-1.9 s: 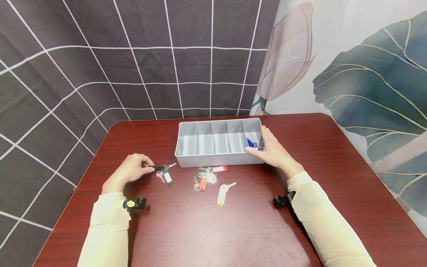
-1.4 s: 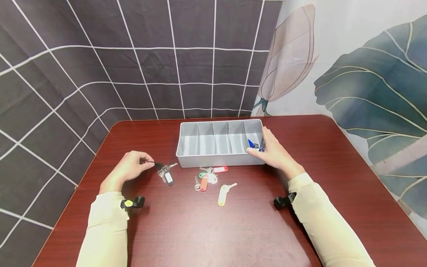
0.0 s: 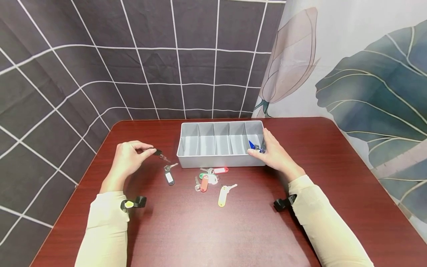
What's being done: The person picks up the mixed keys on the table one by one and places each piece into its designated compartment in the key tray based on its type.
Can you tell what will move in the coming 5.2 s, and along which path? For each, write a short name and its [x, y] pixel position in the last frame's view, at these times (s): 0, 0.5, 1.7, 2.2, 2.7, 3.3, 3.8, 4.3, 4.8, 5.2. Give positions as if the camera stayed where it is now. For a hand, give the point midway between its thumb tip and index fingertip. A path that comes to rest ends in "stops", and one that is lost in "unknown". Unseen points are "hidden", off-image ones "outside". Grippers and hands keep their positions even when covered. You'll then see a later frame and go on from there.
key with black tag: [159, 154] [160, 151] [172, 143] [185, 142] [189, 143] [189, 144] [187, 146] [191, 152] stops
left hand: [155, 148] [155, 146] [167, 138] [181, 136] [187, 136] [188, 137] [186, 137] [180, 141] [168, 154] [165, 166]

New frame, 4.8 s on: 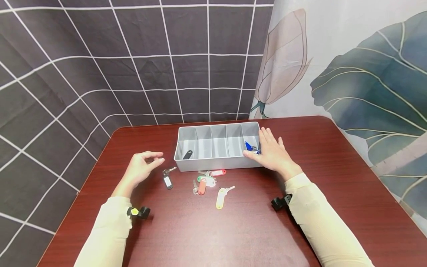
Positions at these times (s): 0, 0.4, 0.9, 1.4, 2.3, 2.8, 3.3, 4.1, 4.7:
key with black tag and white label: [167, 180] [167, 180] [167, 180] [167, 180] [171, 180] [170, 183] [171, 183] [168, 174] [165, 169]
left hand: [165, 158] [163, 170] [166, 174] [169, 177] [172, 181] [171, 183] [170, 185] [168, 176] [166, 171]

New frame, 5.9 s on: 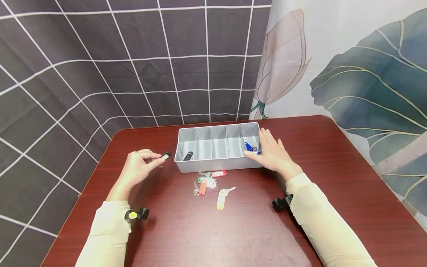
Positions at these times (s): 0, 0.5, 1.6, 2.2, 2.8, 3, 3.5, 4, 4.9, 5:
key with black tag and white label: [165, 156] [171, 149] [184, 138] [187, 142] [187, 143] [187, 143] [189, 153] stops
left hand: [166, 159] [171, 151] [183, 140] [186, 144] [186, 145] stops

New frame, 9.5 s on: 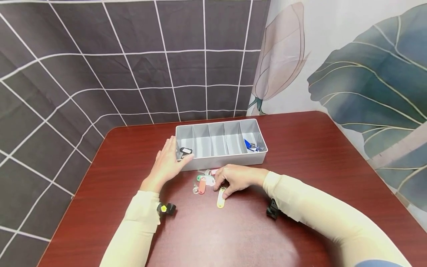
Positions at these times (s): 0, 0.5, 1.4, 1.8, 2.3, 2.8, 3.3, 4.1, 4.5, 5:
key with yellow tag: [221, 197] [220, 196] [217, 188] [218, 184] [223, 176] [227, 169] [231, 158] [240, 141] stops
right hand: [221, 196] [225, 198] [222, 190] [220, 186] [224, 175] [229, 166] [236, 156] [246, 135] [247, 131] [245, 133]

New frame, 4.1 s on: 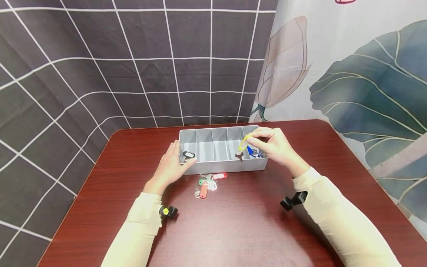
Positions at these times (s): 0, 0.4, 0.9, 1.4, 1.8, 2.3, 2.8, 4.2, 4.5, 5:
key with yellow tag: [244, 145] [243, 142] [242, 144] [243, 147] [241, 149] [240, 150] [240, 149] [233, 149] stops
right hand: [249, 140] [251, 135] [248, 138] [247, 142] [244, 144] [244, 145] [243, 144] [246, 141] [245, 144] [234, 156]

